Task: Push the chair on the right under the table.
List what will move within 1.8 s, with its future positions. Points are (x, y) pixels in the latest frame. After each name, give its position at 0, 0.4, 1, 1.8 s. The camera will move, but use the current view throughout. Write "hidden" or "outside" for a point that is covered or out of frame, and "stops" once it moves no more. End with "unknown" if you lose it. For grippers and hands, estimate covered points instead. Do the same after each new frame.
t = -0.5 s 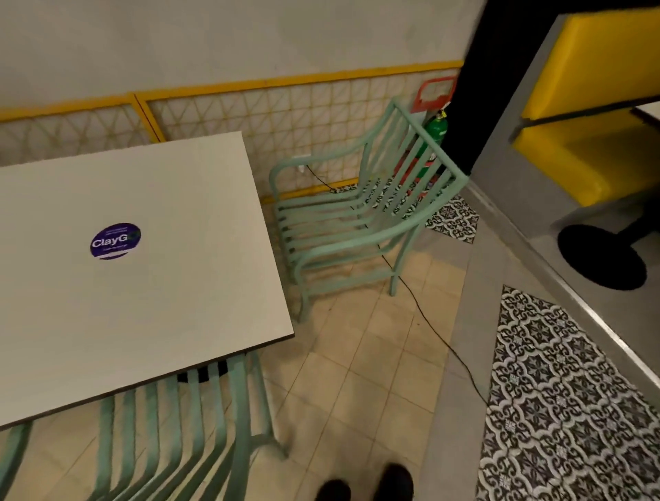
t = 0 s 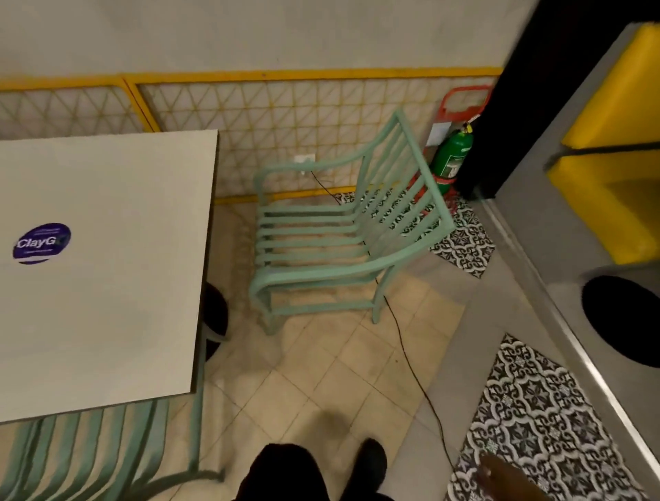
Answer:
mint green slatted armchair: (345, 229) (343, 226) (351, 238) (303, 242)

